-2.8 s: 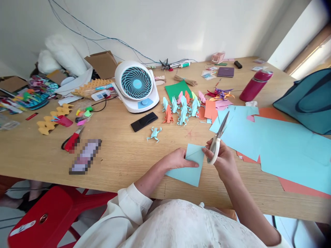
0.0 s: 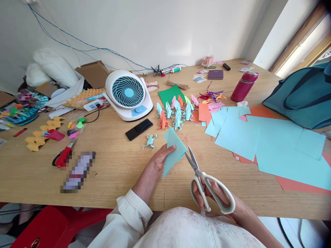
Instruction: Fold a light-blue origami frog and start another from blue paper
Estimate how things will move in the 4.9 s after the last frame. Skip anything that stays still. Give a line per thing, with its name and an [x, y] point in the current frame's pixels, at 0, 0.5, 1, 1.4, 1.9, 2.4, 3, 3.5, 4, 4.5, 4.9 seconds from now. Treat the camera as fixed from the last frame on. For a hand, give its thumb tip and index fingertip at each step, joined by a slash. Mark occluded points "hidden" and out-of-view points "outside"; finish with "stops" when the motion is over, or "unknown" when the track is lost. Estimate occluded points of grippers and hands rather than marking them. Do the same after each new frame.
white-handled scissors: [200, 176] [199, 175] [200, 174] [200, 176] [198, 175] [197, 176] [196, 174] stops
left hand: [177, 148]/[179, 147] [177, 151]/[177, 147] [177, 151]/[177, 148] [176, 151]/[177, 148] [179, 154]/[180, 151] [178, 154]/[179, 151] [180, 157]/[180, 153] [182, 160]/[183, 155] [181, 160]/[182, 155] [179, 158]/[181, 156] [176, 149]/[177, 150]
right hand: [211, 181]/[196, 193] [206, 181]/[195, 190] [207, 181]/[196, 187] [205, 181]/[197, 188] [202, 180]/[195, 193] [201, 181]/[197, 193] [199, 178]/[195, 192] [199, 175]/[191, 188] [197, 174]/[191, 186] [198, 176]/[192, 187] [197, 177]/[192, 189]

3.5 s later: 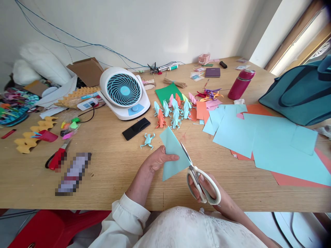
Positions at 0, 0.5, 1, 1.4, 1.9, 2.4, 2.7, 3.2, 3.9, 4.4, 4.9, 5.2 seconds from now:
white-handled scissors: [194, 170] [193, 169] [194, 170] [193, 171] [193, 176] [192, 154] [207, 137] [202, 140] [198, 179] [197, 175] stops
light-blue folded paper triangle: [173, 156] [173, 156] [174, 156] [174, 157] [170, 157] [169, 172] [171, 139] [168, 137] [160, 135] stops
small light-blue paper rectangle: [174, 145] [174, 145] [175, 145] [175, 146] [171, 145] [181, 168] [189, 146] [181, 147] [172, 143] [174, 145] stops
left hand: [180, 159]/[181, 154] [180, 159]/[181, 154] [177, 158]/[180, 155] [174, 148]/[175, 149] [170, 145]/[170, 145] [184, 156]/[187, 155] [171, 143]/[181, 147] [180, 147]/[181, 144] [169, 140]/[168, 137] [172, 142]/[171, 141] stops
right hand: [198, 174]/[190, 186] [196, 172]/[190, 185] [197, 175]/[191, 186] [196, 176]/[191, 188] [198, 181]/[194, 193] [195, 159]/[195, 157] [195, 148]/[199, 142] [193, 149]/[195, 147] [203, 182]/[197, 195] [201, 177]/[196, 191] stops

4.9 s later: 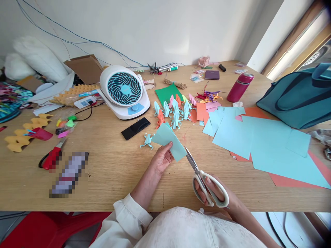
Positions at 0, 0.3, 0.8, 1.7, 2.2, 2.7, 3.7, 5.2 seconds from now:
white-handled scissors: [199, 174] [199, 175] [197, 175] [195, 171] [194, 169] [193, 166] [196, 161] [222, 147]
small light-blue paper rectangle: [175, 146] [175, 147] [176, 148] [177, 149] [178, 150] [178, 150] [180, 153] [239, 130]
left hand: [173, 143]/[172, 142] [172, 143]/[172, 142] [173, 144]/[172, 143] [175, 146]/[175, 144] [176, 147]/[176, 145] [176, 147]/[176, 145] [179, 149]/[179, 148] [170, 143]/[168, 148]
right hand: [204, 178]/[198, 191] [204, 178]/[198, 190] [201, 176]/[196, 191] [198, 172]/[194, 187] [196, 170]/[191, 184] [195, 168]/[189, 181] [200, 162]/[191, 175] [233, 132]/[234, 133]

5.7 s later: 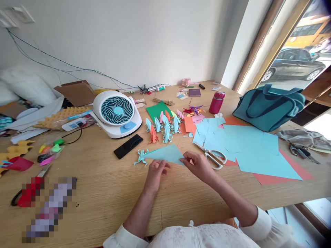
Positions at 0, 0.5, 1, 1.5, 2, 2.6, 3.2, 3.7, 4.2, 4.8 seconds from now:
light-blue folded paper triangle: [167, 154] [179, 169] [181, 173] [182, 176] [185, 177] [183, 176] [184, 179] [185, 179] [185, 178] [189, 174]
left hand: [165, 160]/[166, 161] [172, 174]/[175, 170] [170, 175]/[175, 171] [177, 176]/[183, 172] [181, 185]/[187, 175] [184, 185]/[182, 186] [181, 175]/[180, 177] [183, 172]/[180, 175] [181, 173]/[179, 176] [187, 177]/[186, 179]
right hand: [181, 160]/[185, 165] [191, 165]/[191, 168] [196, 168]/[194, 170] [193, 179]/[189, 168] [197, 173]/[193, 171] [195, 177]/[193, 178] [195, 173]/[195, 176] [206, 164]/[203, 160] [211, 161]/[206, 159] [201, 173]/[199, 175]

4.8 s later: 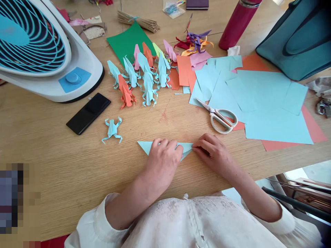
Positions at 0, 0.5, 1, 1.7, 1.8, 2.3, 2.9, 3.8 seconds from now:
light-blue folded paper triangle: [181, 149] [181, 151] [175, 157] [178, 159] [180, 158] [180, 160] [182, 158] [154, 151]
left hand: [177, 154]/[177, 156] [179, 150]/[177, 154] [175, 148]/[174, 150] [181, 157]/[178, 157] [181, 156]/[179, 155] [183, 155]/[184, 153] [184, 155]/[195, 147] [179, 153]/[187, 149]
right hand: [196, 148]/[194, 150] [198, 145]/[197, 148] [195, 144]/[197, 147] [199, 150]/[198, 150] [198, 151]/[197, 149] [195, 143]/[195, 137] [194, 146]/[193, 142] [196, 147]/[195, 150]

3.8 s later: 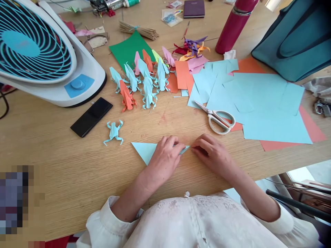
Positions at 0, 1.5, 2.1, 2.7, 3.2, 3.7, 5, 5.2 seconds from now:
light-blue folded paper triangle: [154, 152] [167, 158] [167, 158] [165, 158] [166, 158] [166, 161] [175, 159] [175, 159]
left hand: [179, 154]/[185, 150] [167, 148]/[165, 151] [165, 148]/[164, 150] [164, 147]/[162, 148] [163, 148]/[163, 146] [162, 151]/[162, 151] [167, 150]/[173, 153] [167, 151]/[173, 154]
right hand: [195, 148]/[193, 151] [189, 146]/[190, 149] [186, 146]/[189, 149] [185, 146]/[189, 149] [185, 146]/[188, 148] [187, 145]/[188, 144] [188, 140]/[182, 147] [189, 139]/[182, 147]

